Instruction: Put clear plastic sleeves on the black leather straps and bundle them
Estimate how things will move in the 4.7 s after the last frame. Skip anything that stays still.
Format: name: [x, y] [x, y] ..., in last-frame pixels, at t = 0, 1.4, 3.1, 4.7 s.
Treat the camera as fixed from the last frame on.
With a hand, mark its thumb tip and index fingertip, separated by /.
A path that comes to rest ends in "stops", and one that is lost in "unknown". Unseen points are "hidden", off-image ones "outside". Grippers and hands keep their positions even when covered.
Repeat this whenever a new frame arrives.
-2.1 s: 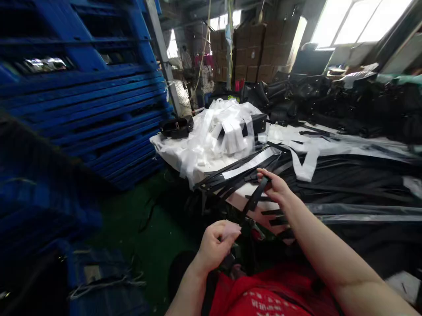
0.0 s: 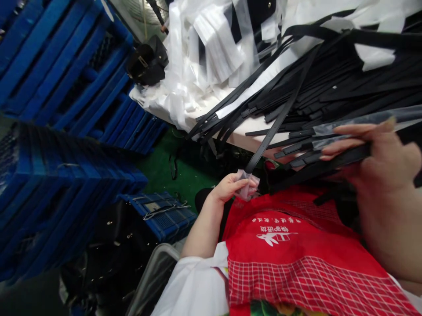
pair of black leather straps: [316, 167] [342, 157] [340, 155] [283, 143]
clear plastic sleeve: [247, 184] [271, 183] hidden [260, 188]
left hand: [249, 183]/[253, 187] [274, 186]/[275, 191] unknown
right hand: [384, 118]/[334, 133] [411, 109]/[401, 118] [417, 108]/[404, 116] [286, 139]/[276, 135]

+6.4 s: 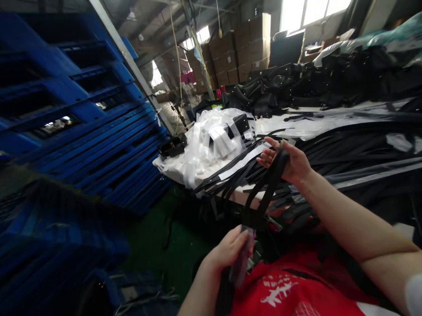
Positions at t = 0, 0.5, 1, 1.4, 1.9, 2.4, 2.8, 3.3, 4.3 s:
pair of black leather straps: [269, 183] [267, 196] [264, 190] [266, 195] [257, 202] [253, 209] [254, 215] [263, 202] [258, 175]
clear plastic sleeve: [243, 256] [251, 240] [251, 236] [258, 235] [251, 239] [251, 240] [251, 240] [259, 238] [258, 196]
left hand: [248, 229]/[253, 237] [253, 213]/[264, 225] [251, 209]/[263, 218] [262, 202]/[269, 215] [249, 208]/[258, 221] unknown
right hand: [279, 143]/[267, 143] [261, 158]/[259, 164] [263, 170]/[255, 174] [262, 165]/[266, 179] [255, 180]/[259, 195] [248, 182]/[251, 196] [249, 195]/[251, 207] [267, 161]/[264, 175] outside/[267, 50]

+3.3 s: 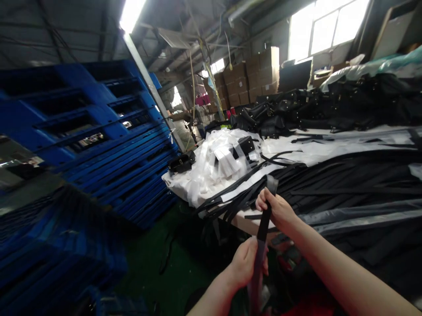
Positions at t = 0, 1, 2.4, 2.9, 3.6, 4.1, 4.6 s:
pair of black leather straps: [262, 233] [245, 216] outside [376, 196] [331, 215] stops
clear plastic sleeve: [258, 276] [247, 233] [421, 196] [377, 196] [331, 216] stops
clear plastic sleeve: hidden hidden hidden hidden [252, 174] [246, 182] [245, 184]
left hand: [253, 235]/[266, 248] [246, 150]/[260, 165] [242, 245]/[243, 247] [350, 215]/[340, 197] [241, 181]/[241, 187] [236, 182]/[235, 185] [238, 194]/[232, 192]
right hand: [264, 189]/[263, 203] [251, 73]/[253, 99] unknown

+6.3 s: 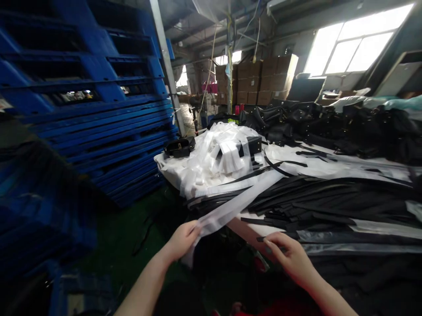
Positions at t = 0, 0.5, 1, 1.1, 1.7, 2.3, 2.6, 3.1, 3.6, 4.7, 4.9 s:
clear plastic sleeve: [224, 213] [230, 236] [237, 260] [243, 270] [252, 278] [260, 277] [260, 288] [226, 272] [220, 238] [239, 302] outside
pair of black leather straps: hidden hidden hidden hidden hidden hidden hidden [248, 197] [238, 213] [267, 248] [248, 227]
right hand: [267, 242]/[264, 247] [242, 257]/[242, 264] [249, 273]/[235, 252] [252, 276]/[236, 262] [251, 273]/[254, 280] [258, 265]/[266, 272] [247, 263]/[251, 270] [252, 189]/[254, 191] [241, 201]/[243, 203] [235, 289]/[228, 279] [226, 258]/[224, 259]

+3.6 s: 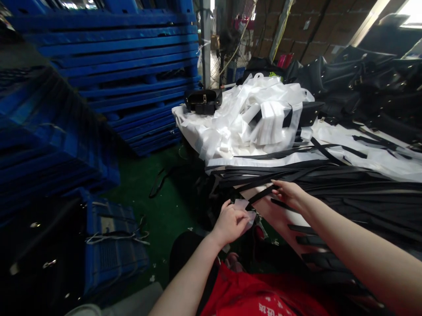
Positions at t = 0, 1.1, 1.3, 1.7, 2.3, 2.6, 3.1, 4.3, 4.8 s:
clear plastic sleeve: [245, 213] outside outside [281, 296] [281, 279] [288, 296] [289, 309] [282, 302] [284, 300]
pair of black leather straps: [264, 191] [404, 296] [316, 227] [331, 242] [389, 285] [406, 295] [411, 262] [403, 267] [404, 264]
left hand: [249, 221]/[251, 224] outside outside [297, 311]/[298, 308] [288, 305]/[285, 305] [292, 315]/outside outside outside outside
right hand: [271, 180]/[273, 182] outside/[315, 315] [281, 258]/[271, 253] [300, 247]/[287, 242] [379, 246]/[360, 246] outside/[392, 242] outside outside outside

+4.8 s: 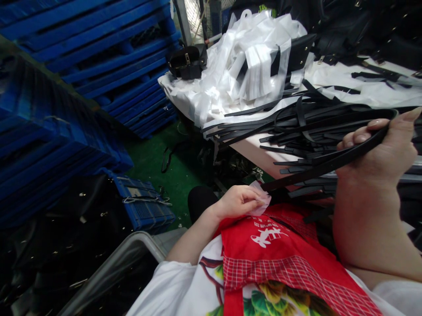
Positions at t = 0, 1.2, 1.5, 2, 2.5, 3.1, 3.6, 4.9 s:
clear plastic sleeve: [259, 198] [260, 197] [261, 197] [263, 197] [268, 199] [260, 190] [258, 192] [250, 185]
pair of black leather straps: [340, 158] [339, 158] [339, 157] [336, 159] [295, 161] [307, 173] [295, 175] [270, 155]
left hand: [265, 206]/[267, 207] [264, 204]/[268, 205] [265, 204]/[269, 205] [266, 205]/[272, 206] [272, 207]/[272, 208] [266, 198]/[264, 198] [265, 198]/[265, 198] [261, 185]/[246, 159]
right hand: outside/[373, 129] outside/[374, 130] outside/[371, 131] [414, 118]/[367, 132] [314, 141]/[290, 156] [371, 144]/[314, 161] [337, 151]/[298, 165] [259, 175]/[260, 174]

